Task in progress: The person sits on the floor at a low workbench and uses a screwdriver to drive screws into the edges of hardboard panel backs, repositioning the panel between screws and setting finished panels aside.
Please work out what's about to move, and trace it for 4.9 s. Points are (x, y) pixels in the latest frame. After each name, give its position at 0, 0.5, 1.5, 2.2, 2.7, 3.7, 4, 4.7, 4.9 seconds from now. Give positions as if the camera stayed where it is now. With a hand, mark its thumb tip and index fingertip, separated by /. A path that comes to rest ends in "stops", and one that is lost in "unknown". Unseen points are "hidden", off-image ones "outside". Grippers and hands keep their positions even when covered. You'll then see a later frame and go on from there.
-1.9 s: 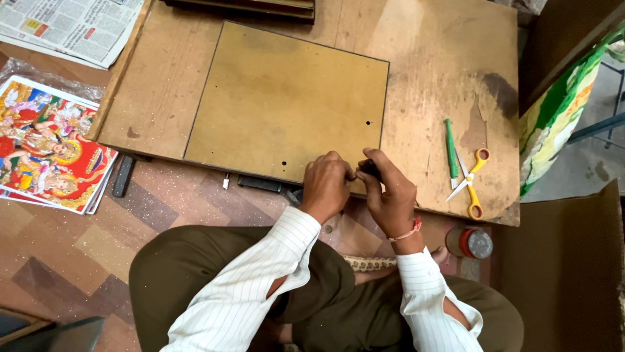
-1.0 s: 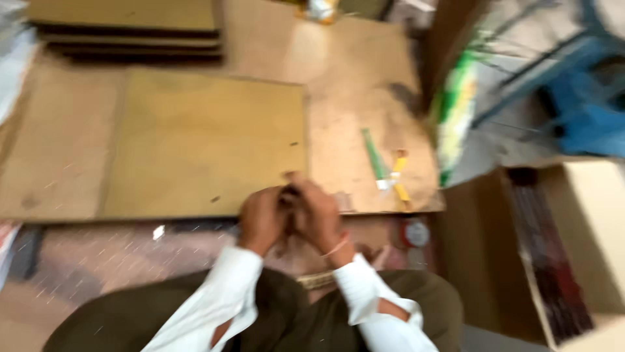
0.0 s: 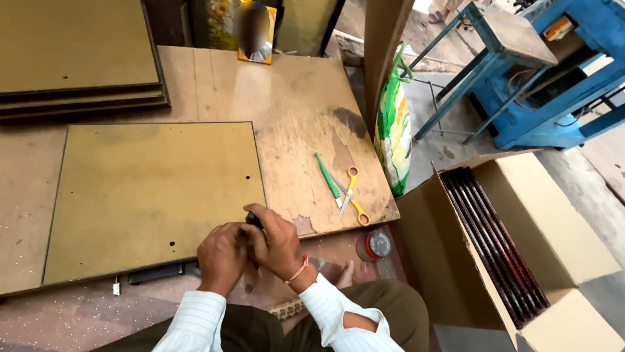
black-handled screwdriver: (252, 221) (262, 210) (242, 221) (259, 210) (254, 212) hidden hidden (252, 203) (249, 203)
left hand: (242, 237)/(245, 229) (256, 228)/(256, 223) (240, 232)/(239, 228) (257, 225)/(256, 222) (253, 226)/(253, 226) (245, 230)/(244, 225) (242, 229)/(240, 226) (252, 222)/(251, 220) (252, 219)/(250, 221)
right hand: (248, 224)/(248, 206) (266, 215)/(260, 196) (242, 223)/(238, 204) (265, 211)/(252, 193) (261, 214)/(245, 195) (250, 222)/(243, 198) (247, 222)/(235, 202) (277, 198)/(279, 174) (306, 184)/(305, 176)

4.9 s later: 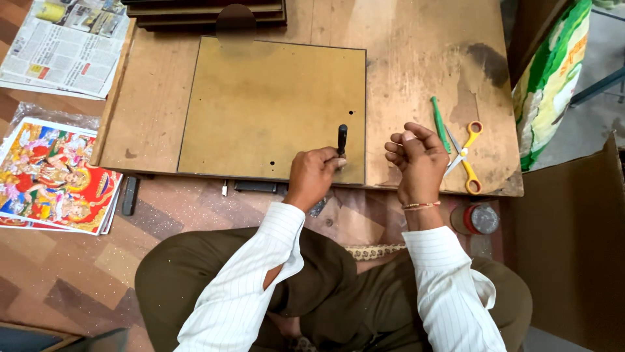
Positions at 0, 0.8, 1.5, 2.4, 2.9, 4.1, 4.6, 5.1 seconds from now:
black-handled screwdriver: (342, 141) (339, 140) (356, 147) (363, 149) (362, 149) (361, 149) (367, 149) (367, 146)
left hand: (341, 158)/(339, 159) (341, 158)/(340, 157) (343, 163)/(347, 160) (347, 164)/(354, 156) stops
right hand: (407, 132)/(407, 123) (385, 138)/(384, 132) (355, 152)/(355, 126) (353, 146)/(360, 142) (355, 150)/(359, 138) (362, 148)/(361, 137) (359, 145)/(369, 142) (369, 142)/(378, 136)

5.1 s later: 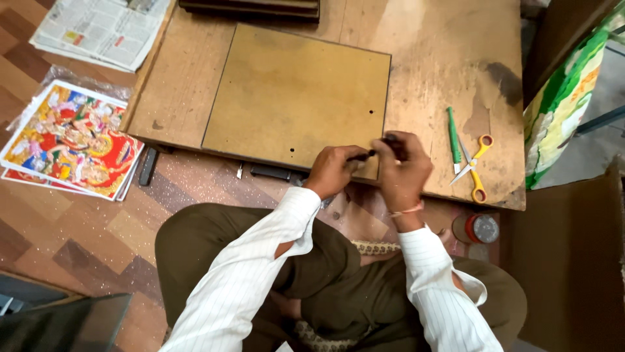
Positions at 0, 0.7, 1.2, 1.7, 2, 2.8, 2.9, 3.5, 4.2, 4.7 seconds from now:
black-edged tan hardboard panel: (303, 101) (320, 101) (343, 103) (346, 96) (347, 95) (333, 88) stops
black-handled screwdriver: (381, 146) (415, 155) (369, 170) (351, 196) (331, 199) hidden hidden hidden hidden (320, 187)
left hand: (362, 162)/(367, 151) (250, 126)/(234, 118) (307, 162)/(299, 167) (328, 161)/(323, 163) (332, 165)/(327, 161) (313, 162)/(310, 156) (314, 161)/(311, 155) (315, 159)/(311, 156) (319, 159)/(316, 150) (318, 160)/(314, 155)
right hand: (383, 141)/(392, 136) (400, 147)/(408, 140) (357, 168)/(370, 152) (347, 197)/(346, 187) (322, 206)/(324, 196) (299, 195)/(297, 187) (299, 195)/(297, 187) (300, 195)/(298, 189) (306, 192)/(303, 186) (305, 197)/(303, 190)

